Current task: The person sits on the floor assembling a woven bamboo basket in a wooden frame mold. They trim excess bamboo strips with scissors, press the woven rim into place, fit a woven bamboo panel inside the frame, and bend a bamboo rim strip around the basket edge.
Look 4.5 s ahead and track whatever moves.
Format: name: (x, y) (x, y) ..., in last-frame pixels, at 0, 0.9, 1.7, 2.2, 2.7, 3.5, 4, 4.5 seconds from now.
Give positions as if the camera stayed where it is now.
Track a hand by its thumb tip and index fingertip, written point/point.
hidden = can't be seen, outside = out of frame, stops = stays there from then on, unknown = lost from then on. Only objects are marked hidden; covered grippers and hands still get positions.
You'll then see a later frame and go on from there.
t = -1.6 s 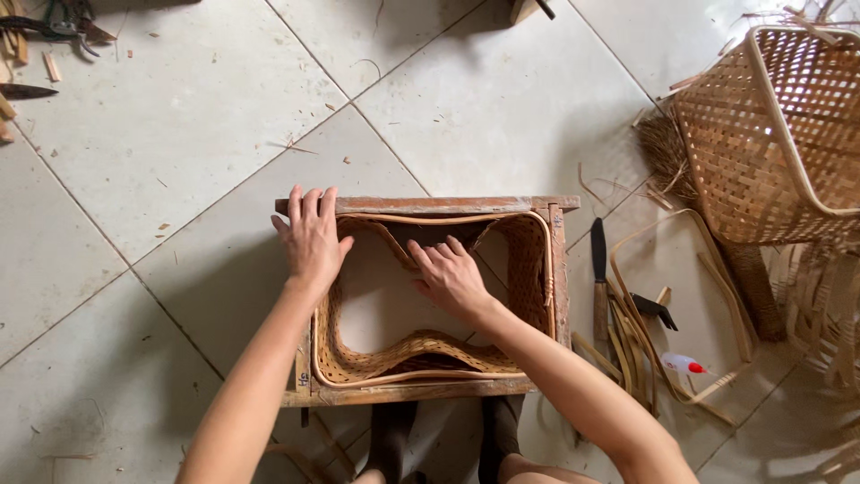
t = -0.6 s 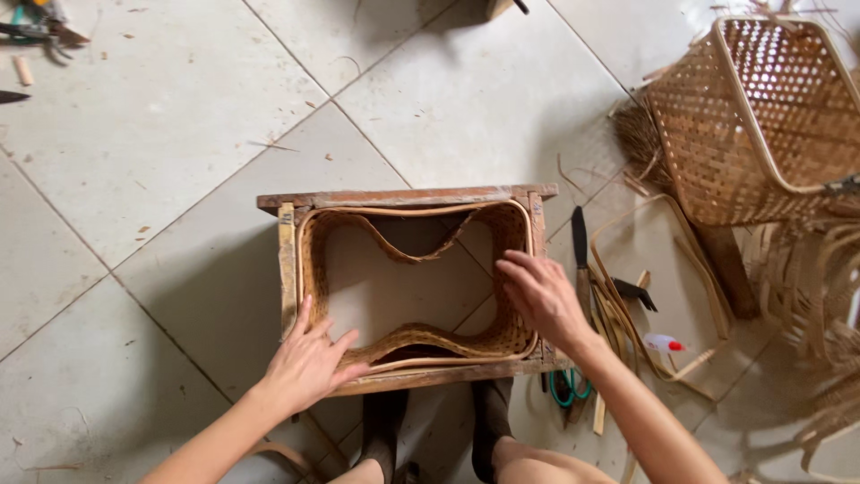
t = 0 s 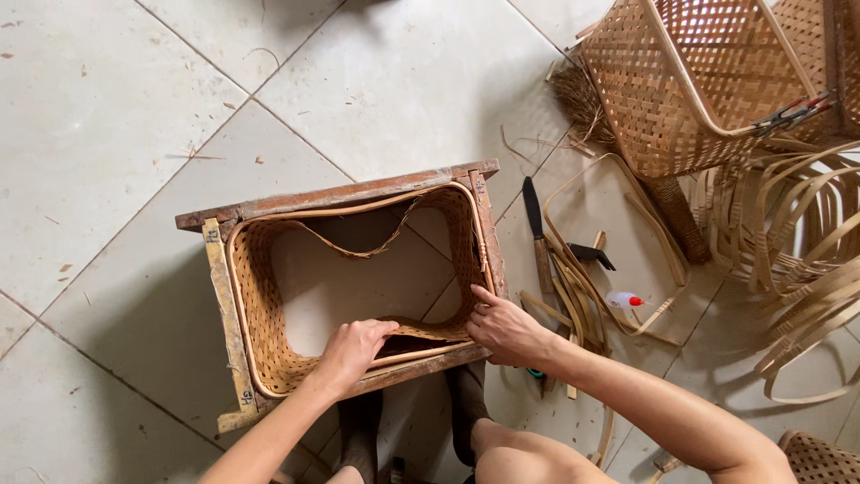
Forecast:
woven bamboo basket panel: (396, 329) (379, 331) (378, 331) (401, 327) (394, 316) (375, 318) (373, 213) (371, 218)
left hand: (385, 339)/(395, 324) (378, 260)/(370, 180) (373, 231)/(367, 174) (387, 334)/(397, 301) (380, 315)/(401, 311) (376, 242)/(356, 176) (370, 224)/(354, 169) (375, 228)/(348, 175)
right hand: (494, 362)/(482, 326) (354, 264)/(359, 265) (357, 266)/(358, 259) (423, 330)/(420, 309) (487, 349)/(475, 315) (367, 281)/(363, 270) (345, 236)/(337, 223) (344, 235)/(332, 228)

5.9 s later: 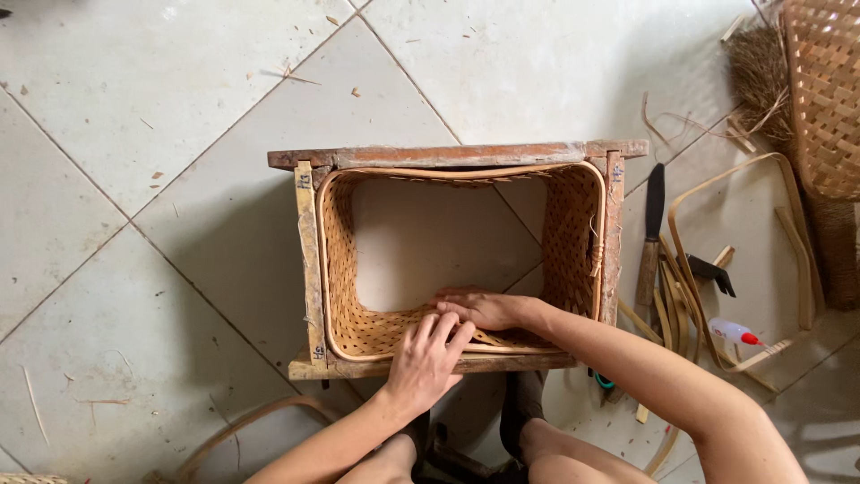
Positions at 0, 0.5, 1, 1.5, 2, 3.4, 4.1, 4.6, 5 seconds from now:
woven bamboo basket panel: (457, 333) (441, 323) (464, 191) (463, 168) (455, 160) (476, 344) (481, 346) (512, 380) (501, 361)
bent bamboo rim strip: (739, 262) (739, 262) (739, 262) (739, 262) (739, 262) (739, 262) (739, 262) (739, 262) (774, 305)
left hand: (459, 376)/(464, 324) (463, 371)/(463, 326) (466, 158)/(471, 119) (468, 152)/(467, 121) (485, 153)/(461, 119) (472, 181)/(451, 151) (469, 186)/(444, 154) (448, 211)/(442, 146) (456, 272)/(461, 246)
right hand: (446, 312)/(433, 304) (441, 321)/(428, 309) (481, 164)/(474, 148) (484, 162)/(485, 144) (472, 148)/(478, 133) (485, 188)/(477, 176) (448, 222)/(437, 210) (568, 249)/(566, 229) (668, 265)/(668, 257)

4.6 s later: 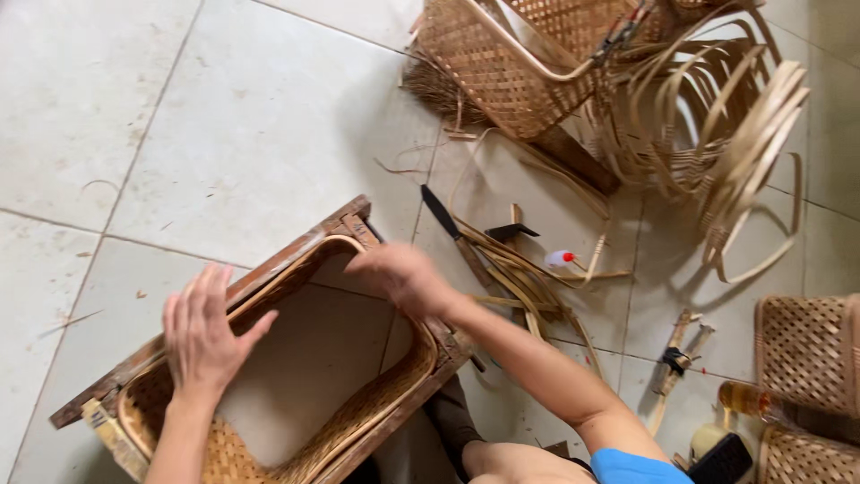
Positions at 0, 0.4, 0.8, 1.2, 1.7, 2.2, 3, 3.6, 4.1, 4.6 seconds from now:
woven bamboo basket panel: (343, 423) (290, 425) stops
bent bamboo rim strip: (537, 208) (543, 216) (591, 202) (269, 311) (320, 322) (300, 338) (303, 354) (302, 351) (309, 351) (309, 346)
left hand: (273, 317)/(227, 274) (310, 360)/(297, 337) (426, 373)/(412, 313) (358, 363)/(364, 337) (387, 366)/(388, 355) (362, 383)/(365, 374) (286, 327)/(281, 319) (269, 308)/(273, 314) (277, 311)/(281, 313) (282, 371)/(286, 358)
right hand: (374, 281)/(359, 269) (480, 233)/(476, 228) (523, 280)/(535, 263) (465, 185)/(404, 148) (312, 237)/(307, 231) (285, 249)/(284, 226) (372, 235)/(341, 223) (398, 276)/(379, 255) (393, 304)/(368, 280) (362, 380)/(367, 376)

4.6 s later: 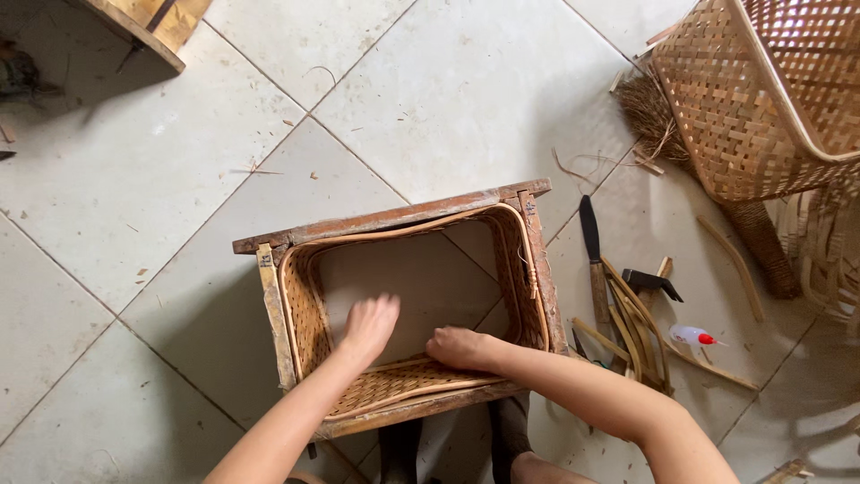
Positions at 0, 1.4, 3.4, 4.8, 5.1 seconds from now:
bent bamboo rim strip: (414, 302) (415, 286) (408, 278) (419, 313) (419, 313)
green-handled scissors: hidden hidden hidden (569, 384) (611, 357)
left hand: (376, 308)/(383, 299) (358, 337)/(357, 327) (434, 322)/(438, 324) (399, 278)/(409, 243) (412, 273)/(423, 236)
right hand: (434, 353)/(439, 353) (421, 320)/(422, 313) (487, 311)/(500, 308) (568, 394)/(575, 379) (577, 351)/(589, 345)

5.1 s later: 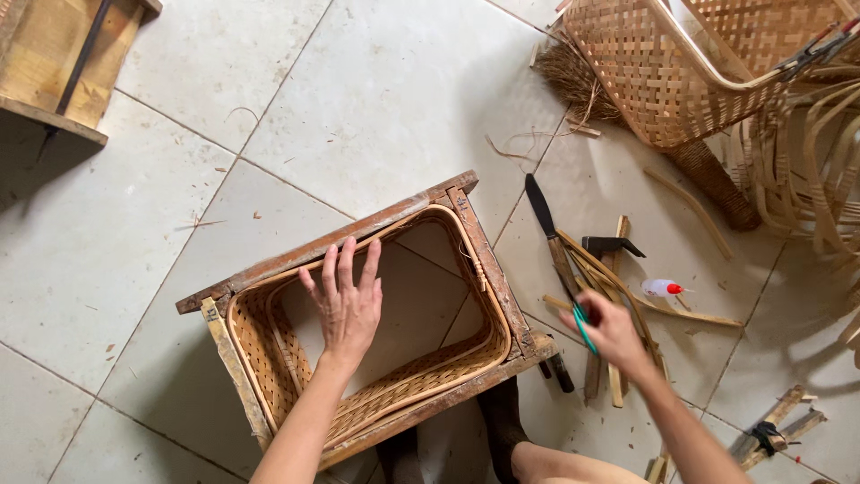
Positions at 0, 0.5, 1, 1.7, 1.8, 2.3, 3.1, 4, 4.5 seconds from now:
green-handled scissors: (582, 320) (455, 222) (441, 225) (447, 220) (449, 219) (446, 217) (440, 217) (439, 216) (427, 223)
left hand: (377, 282)/(374, 243) (375, 284)/(384, 250) (378, 287)/(387, 251) (364, 290)/(372, 251) (368, 287)/(372, 249) (371, 291)/(377, 251) (370, 294)/(378, 254) (344, 295)/(349, 258) (348, 299)/(357, 258)
right hand: (557, 320)/(570, 311) (460, 236)/(456, 197) (451, 235)/(444, 199) (451, 235)/(447, 196) (452, 233)/(448, 196) (454, 231)/(446, 191) (443, 226)/(438, 195) (448, 232)/(443, 194) (432, 233)/(427, 203)

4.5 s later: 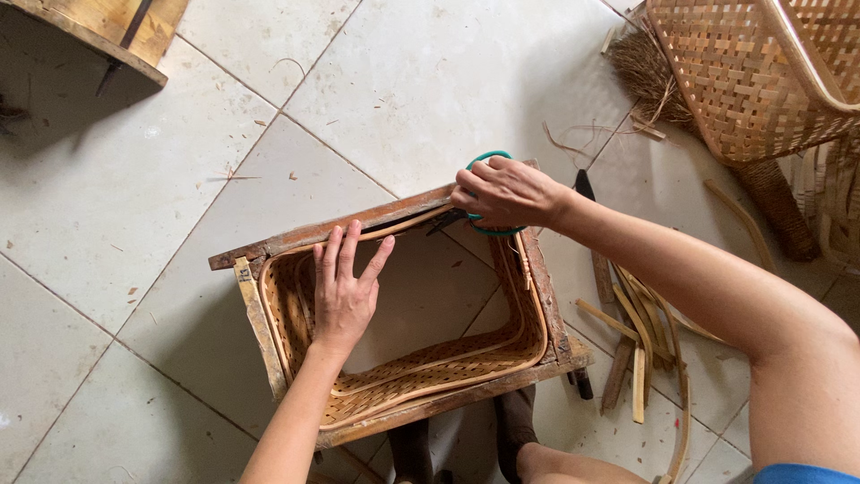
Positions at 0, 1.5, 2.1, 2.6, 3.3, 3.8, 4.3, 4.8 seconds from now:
green-handled scissors: (468, 211) (447, 220) (438, 223) (434, 224) (420, 230) (419, 225) (405, 228) (411, 226)
left hand: (375, 278)/(392, 239) (369, 272)/(381, 238) (361, 267)/(372, 240) (342, 265)/(353, 241) (318, 267)/(331, 245) (321, 266)/(336, 242) (321, 264)/(338, 244) (300, 254)/(316, 240)
right hand: (471, 223)/(472, 191) (453, 216)/(457, 199) (448, 221)/(449, 201) (436, 217)/(436, 198) (428, 218)/(430, 213) (429, 235)/(427, 203) (415, 236)/(410, 207) (421, 211)/(414, 204)

